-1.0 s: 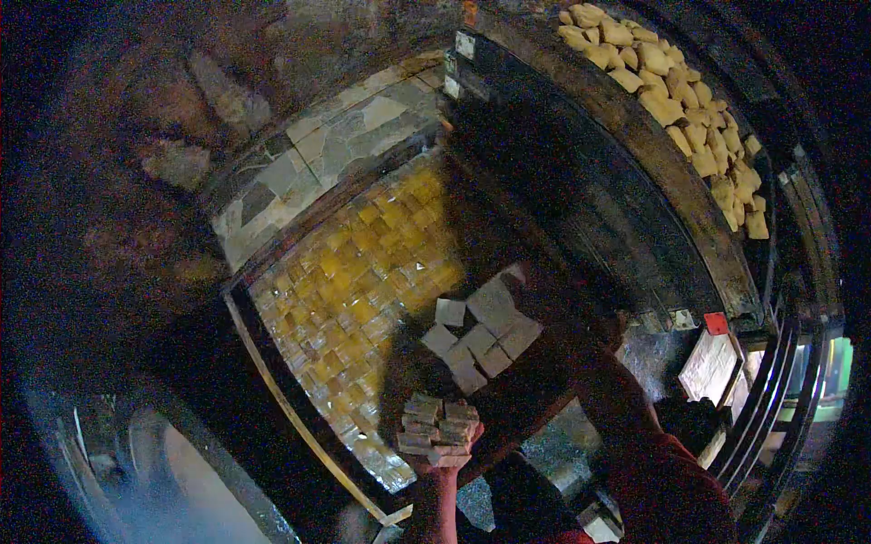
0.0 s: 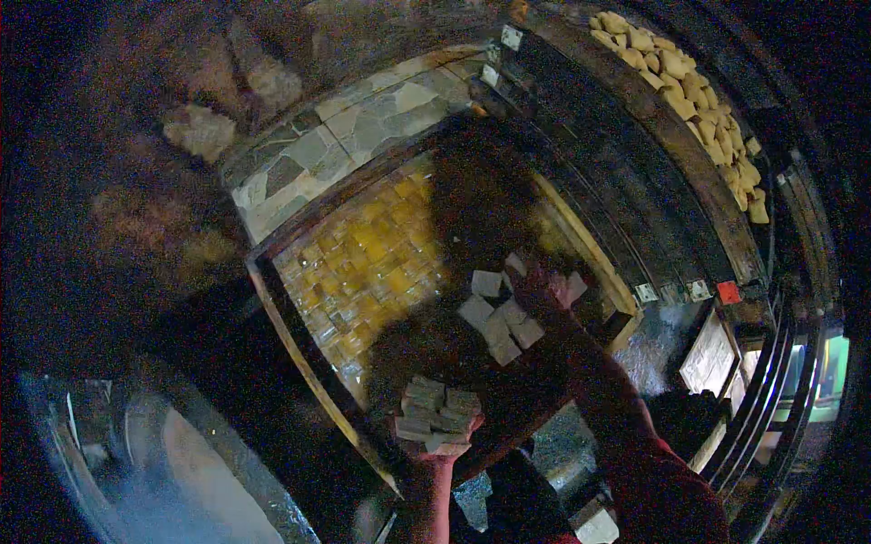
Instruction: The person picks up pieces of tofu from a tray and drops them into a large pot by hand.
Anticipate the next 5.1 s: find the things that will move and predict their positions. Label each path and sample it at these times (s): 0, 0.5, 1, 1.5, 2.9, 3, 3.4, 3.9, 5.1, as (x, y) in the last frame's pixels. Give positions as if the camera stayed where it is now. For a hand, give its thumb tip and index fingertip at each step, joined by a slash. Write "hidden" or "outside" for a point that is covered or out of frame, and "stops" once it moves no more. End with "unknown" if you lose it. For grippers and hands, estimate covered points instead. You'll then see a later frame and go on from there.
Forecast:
stack of white tofu pieces: (438, 415) (383, 412) (223, 501) hidden hidden hidden hidden hidden hidden
bunch of white tofu pieces: (499, 320) (499, 320) (499, 320) (499, 320) (436, 442) (435, 446) (421, 431) (443, 438) (417, 422)
left hand: (409, 415)/(436, 395) (373, 397)/(379, 390) (201, 499)/(211, 481) (224, 512)/(209, 504) (393, 455)/(435, 424) (388, 460)/(426, 428) (390, 444)/(413, 418) (384, 458)/(432, 417) (402, 454)/(417, 413)
right hand: (521, 265)/(529, 251) (521, 294)/(522, 274) (460, 318)/(464, 294) (483, 298)/(483, 268) (463, 333)/(454, 317) (467, 329)/(447, 335) (446, 477)/(433, 467) (477, 316)/(492, 286) (440, 457)/(433, 437)

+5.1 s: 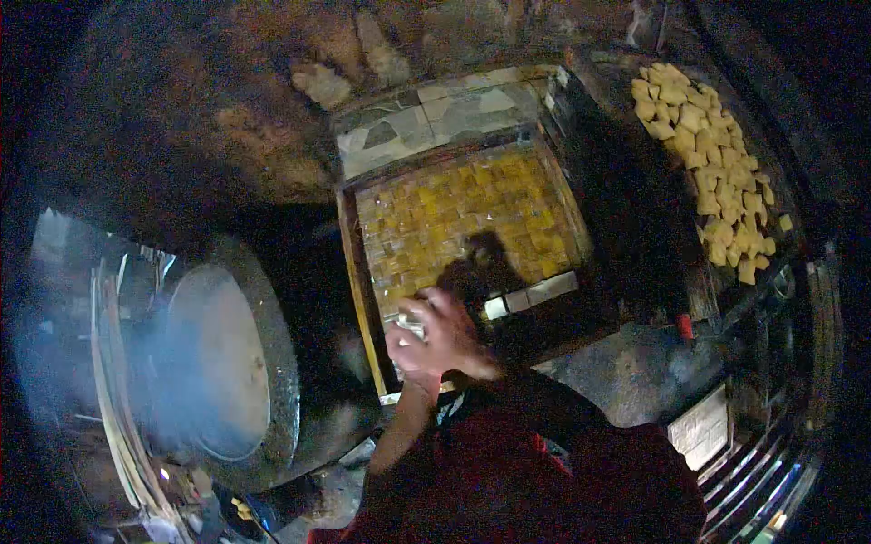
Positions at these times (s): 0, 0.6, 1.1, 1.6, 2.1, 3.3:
bunch of white tofu pieces: (412, 328) (415, 355) (414, 359) (417, 348) (408, 351) (315, 383)
left hand: (389, 330)/(411, 307) (375, 350)/(410, 332) (372, 353)/(410, 334) (385, 340)/(407, 328) (379, 350)/(403, 326) (289, 393)/(298, 365)
right hand: (409, 330)/(410, 311) (510, 302)/(495, 276) (483, 322)/(477, 304) (425, 344)/(420, 332) (428, 332)/(430, 303) (445, 352)/(443, 339)

